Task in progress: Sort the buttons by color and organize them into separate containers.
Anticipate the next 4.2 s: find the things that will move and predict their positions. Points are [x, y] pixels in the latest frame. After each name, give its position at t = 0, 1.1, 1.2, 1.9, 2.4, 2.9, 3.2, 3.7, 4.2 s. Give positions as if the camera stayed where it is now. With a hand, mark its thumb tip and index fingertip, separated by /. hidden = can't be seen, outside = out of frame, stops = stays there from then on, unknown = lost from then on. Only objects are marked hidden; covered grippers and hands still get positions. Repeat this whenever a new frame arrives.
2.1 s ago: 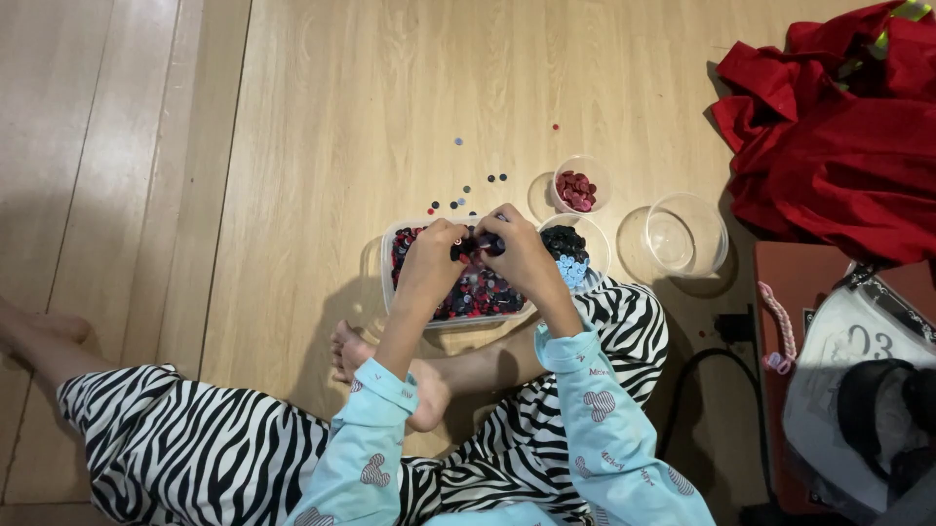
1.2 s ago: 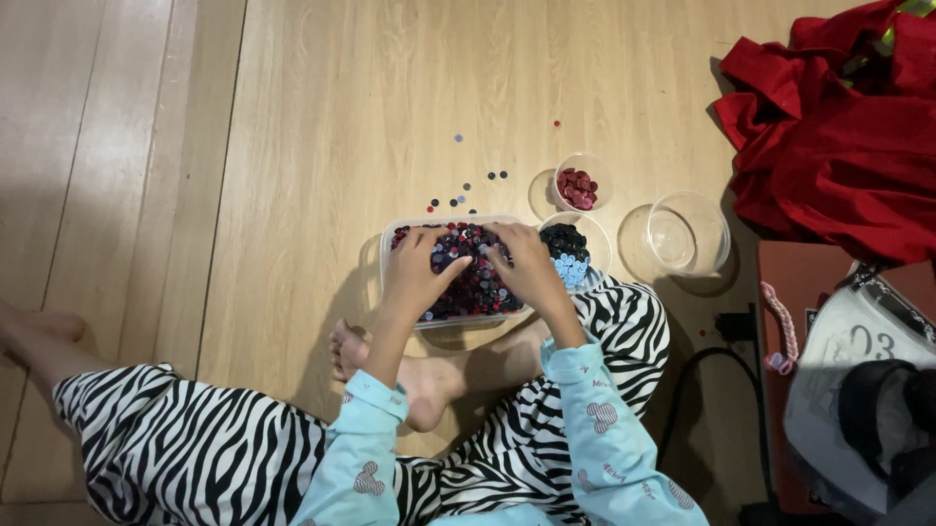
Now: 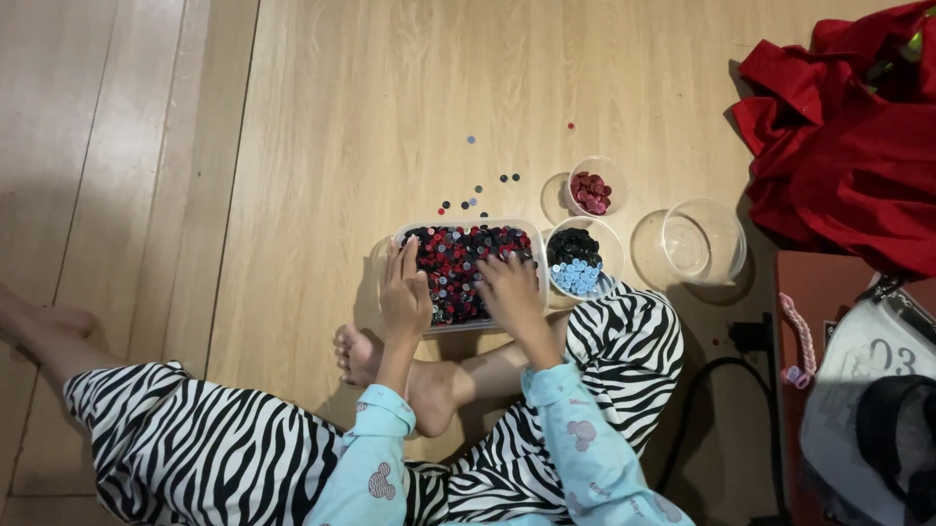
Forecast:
left hand: [422, 272]/[416, 238] [409, 272]/[416, 246] [410, 273]/[417, 248] [435, 266]/[422, 251] [450, 282]/[441, 258] [500, 296]/[486, 261] [445, 277]/[459, 255] [408, 268]/[412, 250] [453, 309]/[422, 262]
right hand: [478, 287]/[477, 264] [471, 273]/[465, 258] [483, 270]/[478, 254] [464, 256]/[464, 252] [572, 269]/[573, 264] [501, 279]/[500, 264] [463, 291]/[461, 264] [413, 314]/[408, 292] [488, 277]/[485, 257]

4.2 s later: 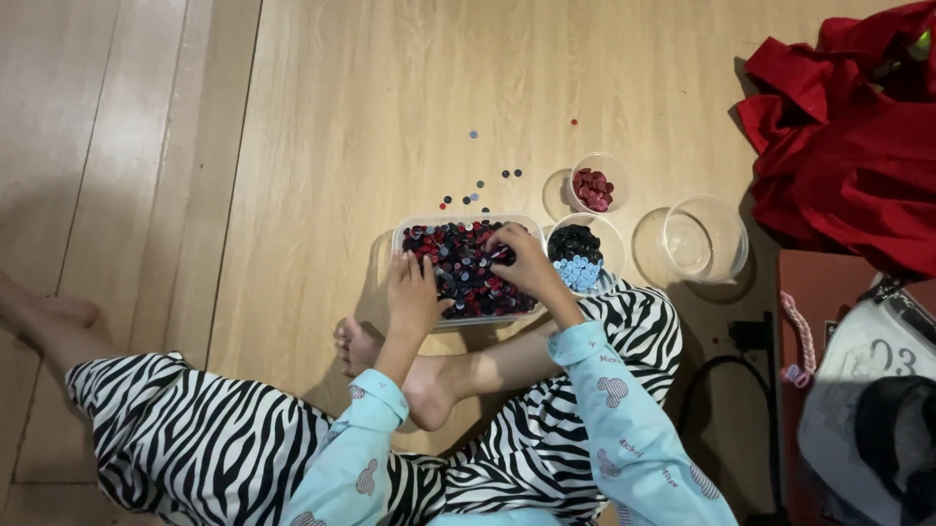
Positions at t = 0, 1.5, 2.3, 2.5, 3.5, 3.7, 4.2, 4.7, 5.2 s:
small light blue button: hidden hidden hidden hidden hidden hidden [468, 260] [568, 261] hidden
left hand: [456, 304]/[426, 256] [462, 275]/[458, 270] [490, 298]/[485, 269] [474, 285]/[455, 260] [461, 271]/[460, 267] [458, 280]/[458, 273] [461, 265]/[459, 267] [457, 273]/[433, 256] [518, 292]/[497, 250]
right hand: [492, 273]/[489, 252] [509, 271]/[514, 263] [493, 278]/[490, 271] [486, 278]/[490, 256] [478, 261]/[482, 256] [478, 261]/[478, 255] [470, 259]/[471, 257] [559, 263]/[566, 256] [536, 251]/[532, 241]

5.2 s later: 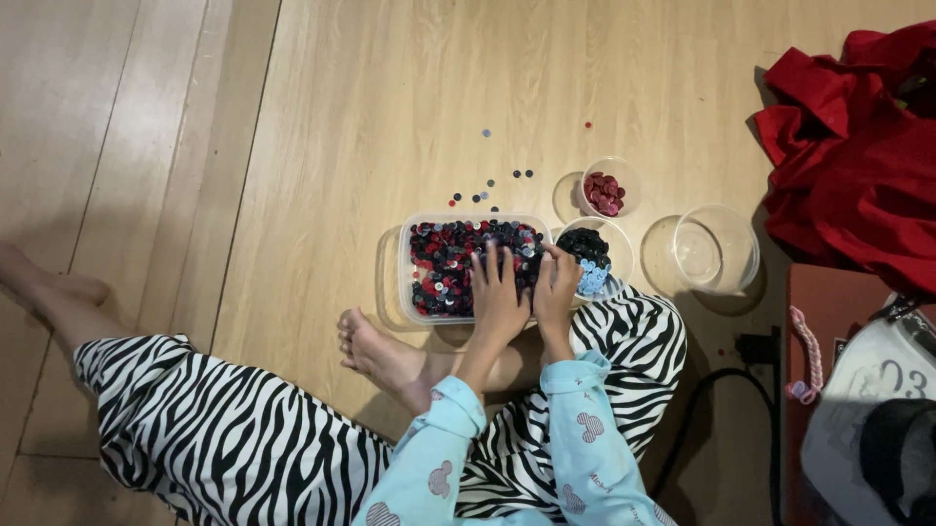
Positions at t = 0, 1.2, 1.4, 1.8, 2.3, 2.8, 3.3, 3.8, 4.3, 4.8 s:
left hand: [527, 294]/[507, 251] [442, 258]/[448, 258] [430, 253]/[437, 247] [428, 263]/[424, 231] [482, 264]/[466, 232] [525, 306]/[521, 265] [433, 270]/[433, 248] [431, 273]/[424, 247] [433, 280]/[430, 251] [430, 269]/[421, 246]
right hand: [547, 255]/[543, 245] [546, 258]/[540, 255] [548, 256]/[540, 254] [547, 256]/[540, 253] [543, 258]/[537, 257] [542, 260]/[537, 256] [489, 256]/[510, 232] [438, 281]/[428, 273] [493, 288]/[526, 247] [454, 273]/[460, 243]

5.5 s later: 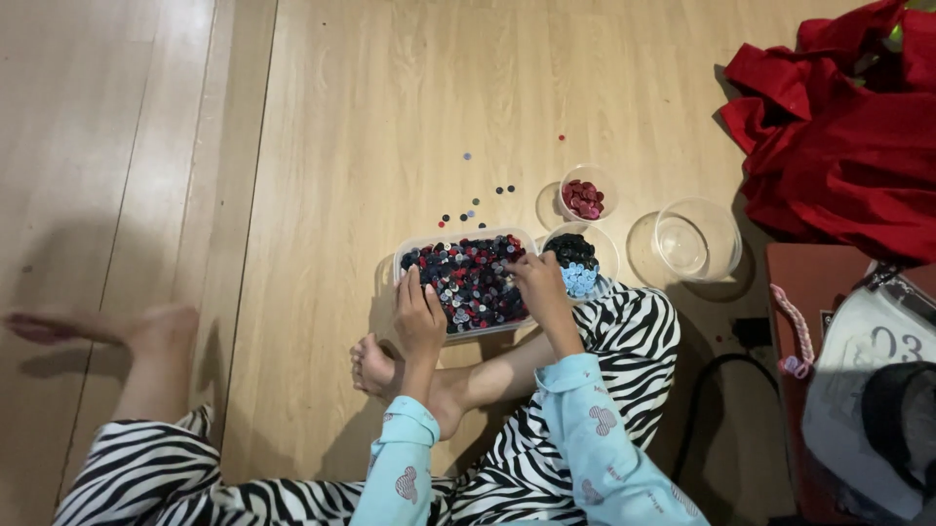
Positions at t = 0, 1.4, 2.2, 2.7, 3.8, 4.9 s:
rectangular plastic tub of mixed buttons: [468, 283] [476, 294] stops
left hand: [429, 286]/[416, 268] [441, 293]/[433, 273] [434, 287]/[425, 265] [430, 287]/[433, 265] stops
right hand: [515, 280]/[506, 271] [482, 317]/[465, 310] [468, 281]/[465, 269] [488, 304]/[477, 286] [443, 308]/[453, 274] [470, 331]/[475, 280]

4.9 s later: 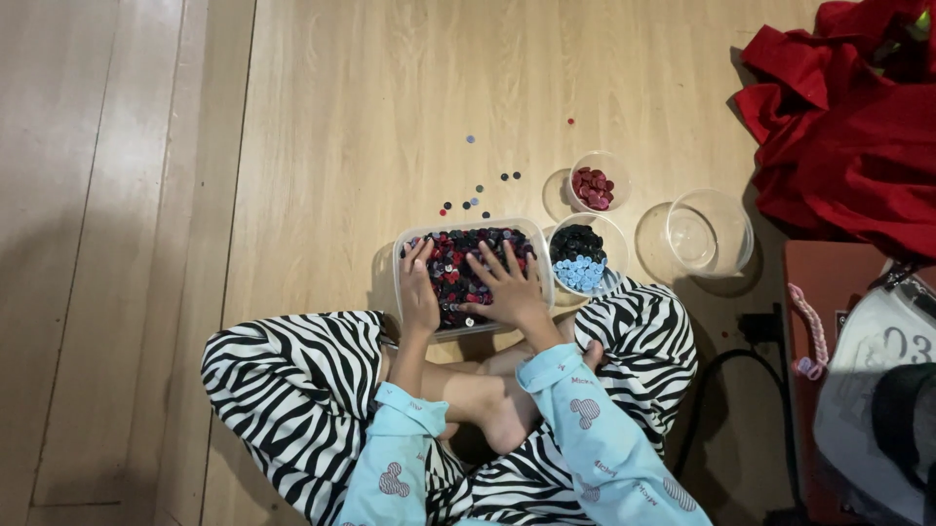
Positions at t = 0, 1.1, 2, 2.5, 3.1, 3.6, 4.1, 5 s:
rectangular plastic tub of mixed buttons: [472, 278] [469, 283] [469, 283] [469, 281] [422, 275] [422, 275] [425, 270] [457, 267]
left hand: [416, 263]/[432, 240] [454, 296]/[454, 280] [461, 290]/[472, 265] [408, 276]/[400, 245] [406, 279]/[409, 266] [465, 286]/[453, 285] [384, 274]/[344, 259] [385, 275]/[383, 266]
right hand: [461, 310]/[467, 258] [525, 273]/[512, 263] [490, 300]/[470, 287] [533, 282]/[539, 260] [529, 274]/[524, 261] [482, 292]/[481, 274] [585, 237]/[589, 238] [612, 259]/[626, 244]

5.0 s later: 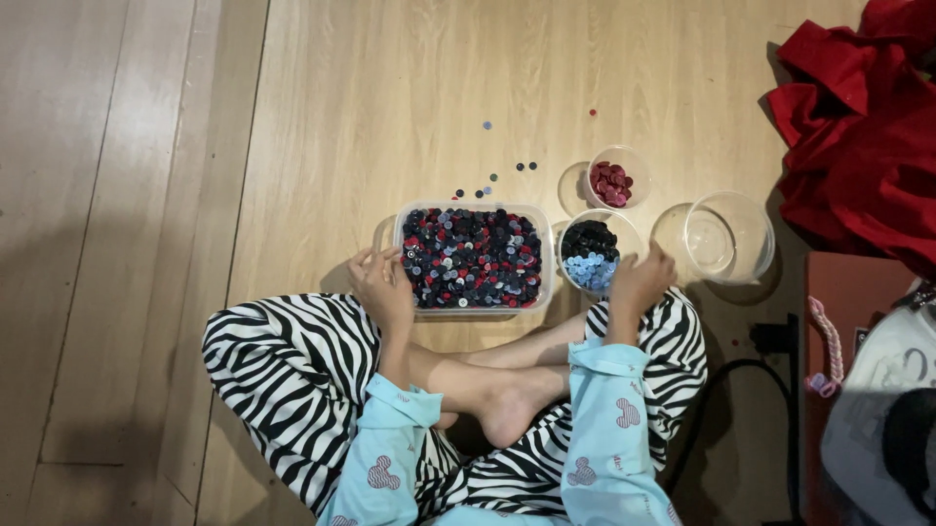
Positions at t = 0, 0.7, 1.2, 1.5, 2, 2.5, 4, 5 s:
round container of black and light blue buttons: [598, 251] [564, 206] [555, 183] stops
empty clear round container: [728, 237] [728, 237] [728, 237] [735, 245] [623, 262] [612, 250] stops
left hand: [398, 262]/[397, 253] [392, 276]/[386, 261] [398, 274]/[388, 261] [435, 281]/[443, 266] [446, 266]/[459, 264] [446, 269]/[458, 260] [483, 257]/[483, 254] [484, 251]/[484, 248]
right hand: [632, 258]/[648, 243] [594, 237]/[606, 232] [641, 251]/[642, 251] [654, 263]/[671, 261] [594, 251]/[589, 256] [529, 275]/[533, 266] [490, 243]/[492, 237] [610, 224]/[609, 223]

